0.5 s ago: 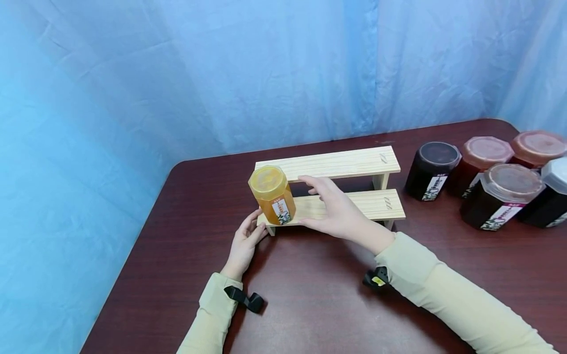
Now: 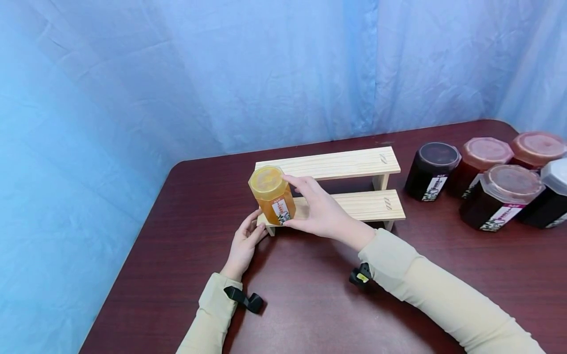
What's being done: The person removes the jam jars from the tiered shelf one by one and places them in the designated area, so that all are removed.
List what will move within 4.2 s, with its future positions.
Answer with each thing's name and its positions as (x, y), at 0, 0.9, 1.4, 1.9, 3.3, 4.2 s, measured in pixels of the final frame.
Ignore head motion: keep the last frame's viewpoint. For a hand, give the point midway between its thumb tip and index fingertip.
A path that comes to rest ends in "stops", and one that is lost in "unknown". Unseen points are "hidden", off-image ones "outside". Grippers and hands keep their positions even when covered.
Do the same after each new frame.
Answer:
yellow jam jar: (273, 196) (272, 196) (272, 195) (272, 196) (277, 199) (290, 209)
right hand: (288, 199) (283, 197) (281, 197) (281, 196) (285, 201) (299, 214)

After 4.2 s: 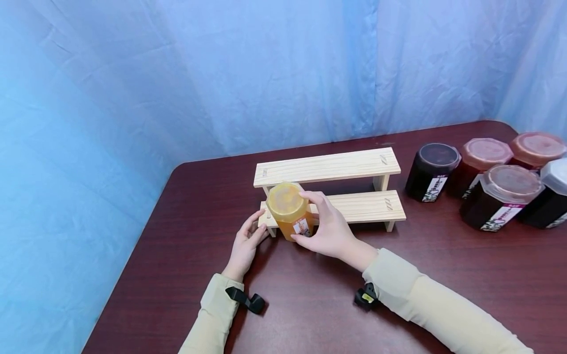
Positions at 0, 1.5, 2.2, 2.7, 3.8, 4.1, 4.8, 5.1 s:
yellow jam jar: (291, 210) (351, 204) (402, 198) (427, 194) (434, 208) (441, 210) stops
right hand: (300, 214) (365, 206) (417, 199) (440, 197) (448, 208) (453, 207) stops

